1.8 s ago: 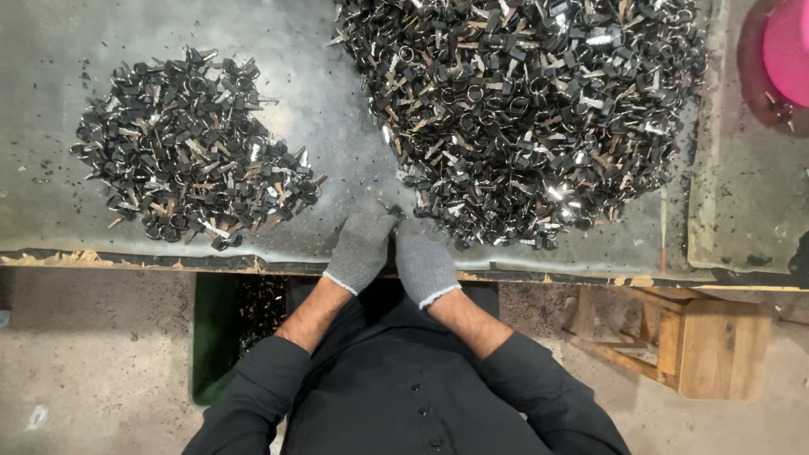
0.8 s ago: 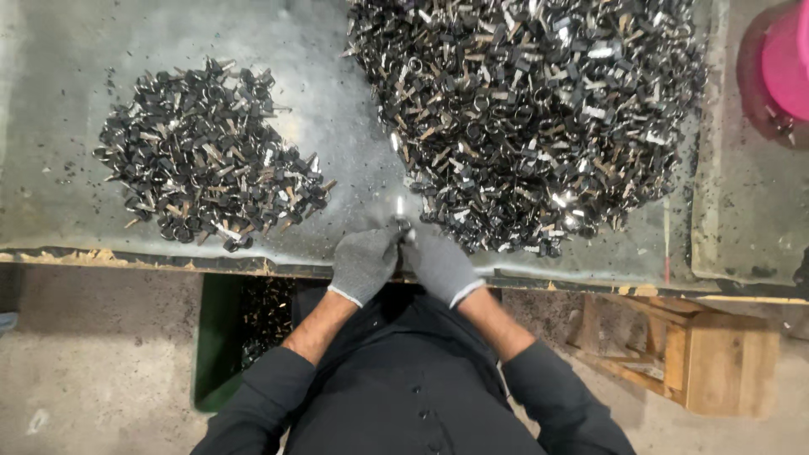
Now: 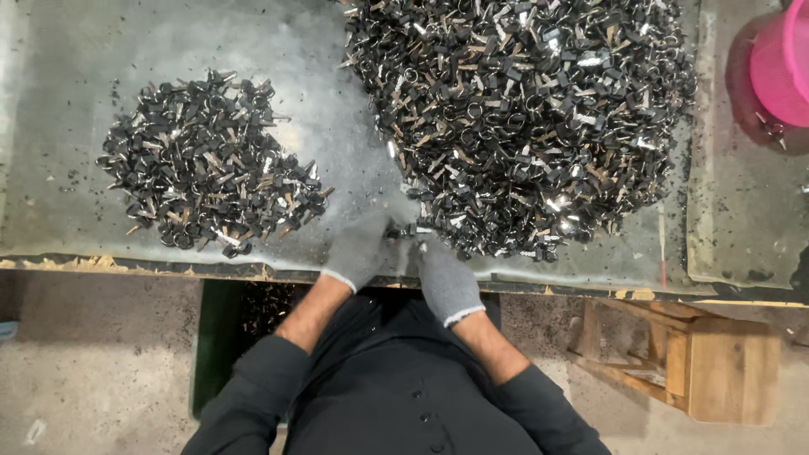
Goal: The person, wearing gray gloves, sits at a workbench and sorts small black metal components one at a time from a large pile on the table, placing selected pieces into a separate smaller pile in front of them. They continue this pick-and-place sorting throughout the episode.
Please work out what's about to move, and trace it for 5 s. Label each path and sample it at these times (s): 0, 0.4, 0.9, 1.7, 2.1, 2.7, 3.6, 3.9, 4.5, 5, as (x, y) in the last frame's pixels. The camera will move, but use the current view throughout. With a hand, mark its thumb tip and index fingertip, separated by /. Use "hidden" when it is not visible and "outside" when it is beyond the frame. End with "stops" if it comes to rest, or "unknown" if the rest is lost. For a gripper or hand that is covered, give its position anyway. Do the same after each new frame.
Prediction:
left hand: (400, 238)/(396, 224) (387, 239)/(387, 228) (391, 246)/(394, 227) (387, 244)/(399, 226) (394, 246)/(388, 241) (392, 245)/(386, 244) (401, 239)/(419, 214) (396, 241)/(390, 227) (393, 237)/(401, 221) (397, 234)/(402, 216)
right hand: (418, 258)/(426, 246) (402, 248)/(408, 218) (413, 253)/(419, 246) (410, 258)/(419, 243) (415, 257)/(420, 243) (406, 252)/(417, 244) (414, 259)/(427, 252) (414, 258)/(423, 246) (411, 244)/(421, 245) (410, 240)/(418, 234)

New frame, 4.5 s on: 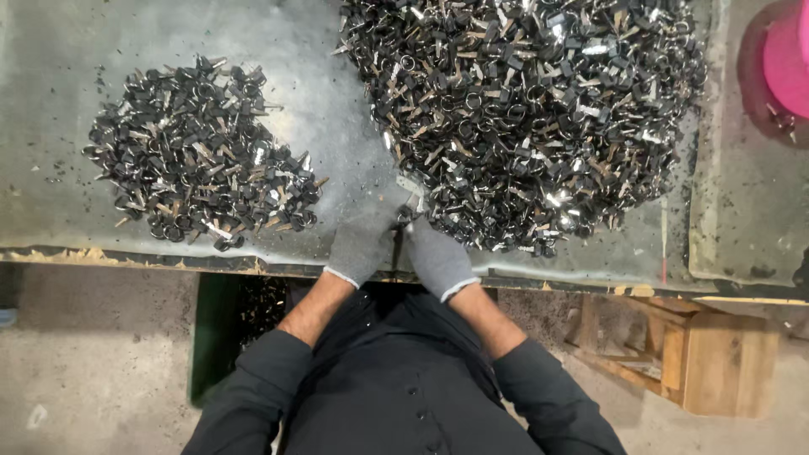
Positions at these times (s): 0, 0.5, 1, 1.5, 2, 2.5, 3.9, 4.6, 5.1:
left hand: (391, 229)/(399, 213) (395, 226)/(399, 208) (395, 225)/(401, 209) (388, 233)/(393, 214) (411, 205)/(426, 191) (395, 227)/(392, 219) (390, 230)/(396, 209) (392, 235)/(393, 209) (387, 235)/(397, 216)
right hand: (409, 236)/(419, 237) (408, 232)/(416, 227) (412, 230)/(418, 227) (409, 239)/(414, 227) (400, 260)/(407, 244) (405, 241)/(416, 231) (409, 243)/(419, 230) (409, 238)/(420, 232) (399, 249)/(406, 239)

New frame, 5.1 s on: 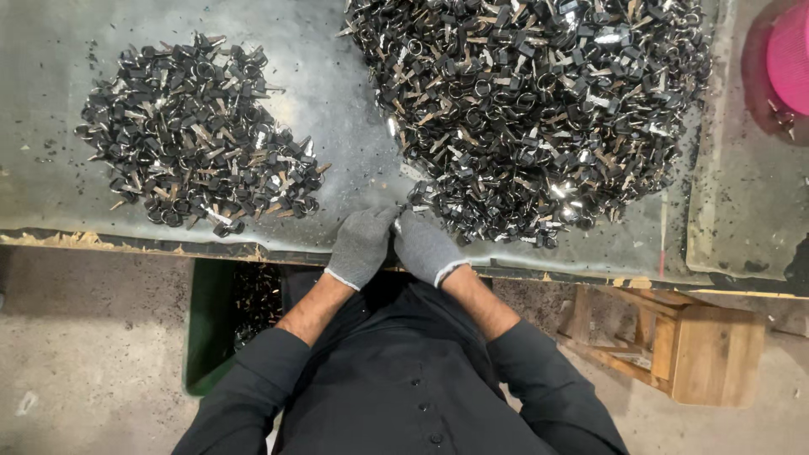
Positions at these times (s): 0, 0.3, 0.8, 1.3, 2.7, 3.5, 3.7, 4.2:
black-headed keys on a ring: (399, 214) (401, 210) (397, 216) (397, 217) hidden (323, 185) stops
left hand: (387, 225)/(398, 206) (388, 224)/(394, 207) (384, 225)/(395, 208) (388, 233)/(381, 232) (370, 204)/(360, 205) (386, 220)/(388, 210) (389, 222)/(390, 212) (388, 218)/(397, 201)
right hand: (398, 239)/(405, 229) (416, 233)/(420, 226) (393, 240)/(399, 228) (417, 245)/(419, 219) (403, 236)/(422, 205) (398, 234)/(408, 221) (410, 232)/(415, 224) (409, 227)/(414, 218)

